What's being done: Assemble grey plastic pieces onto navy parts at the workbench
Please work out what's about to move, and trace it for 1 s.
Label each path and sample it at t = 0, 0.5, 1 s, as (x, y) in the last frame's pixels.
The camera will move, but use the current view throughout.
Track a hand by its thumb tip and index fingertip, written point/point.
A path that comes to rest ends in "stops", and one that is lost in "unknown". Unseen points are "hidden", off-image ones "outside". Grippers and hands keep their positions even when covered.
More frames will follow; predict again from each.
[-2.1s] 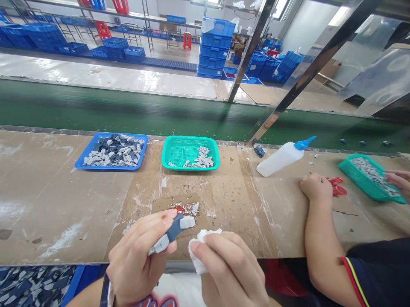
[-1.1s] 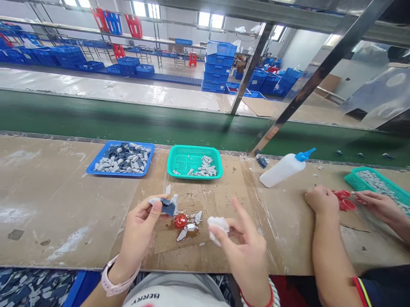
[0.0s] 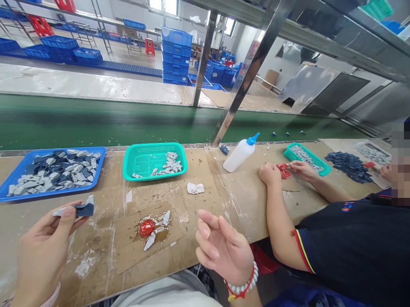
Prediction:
navy part with grey pieces: (79, 210) (84, 211) (89, 213)
left hand: (77, 205)/(79, 203) (83, 206)/(83, 203) (82, 209)/(88, 205)
right hand: (218, 213)/(190, 214) (217, 218)/(191, 218) (217, 222)/(200, 221)

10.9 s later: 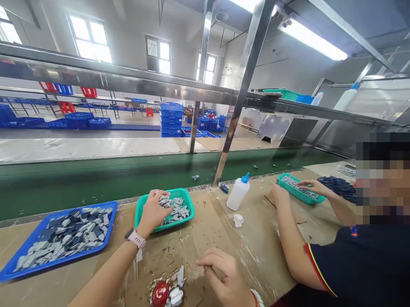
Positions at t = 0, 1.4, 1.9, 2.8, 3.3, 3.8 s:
navy part with grey pieces: hidden (144, 206) outside outside outside outside
small grey plastic piece: hidden hidden hidden hidden (183, 280) (183, 298)

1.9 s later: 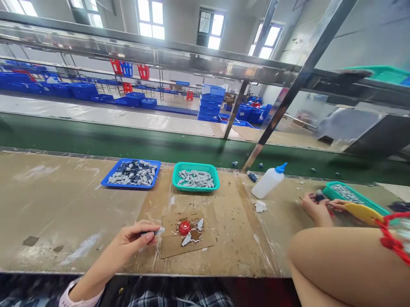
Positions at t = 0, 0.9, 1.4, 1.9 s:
navy part with grey pieces: (152, 233) (138, 223) (151, 221) (163, 218)
small grey plastic piece: hidden hidden (203, 219) (200, 229)
left hand: (155, 233)/(162, 229) (131, 220)/(143, 220) (153, 216)/(155, 219) (165, 217)/(169, 218)

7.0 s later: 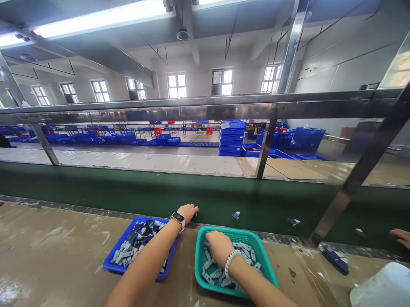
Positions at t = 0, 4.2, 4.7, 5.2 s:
navy part with grey pieces: hidden (181, 212) (169, 225) (148, 248)
right hand: (203, 242)/(206, 241) (217, 247)/(216, 248) unknown

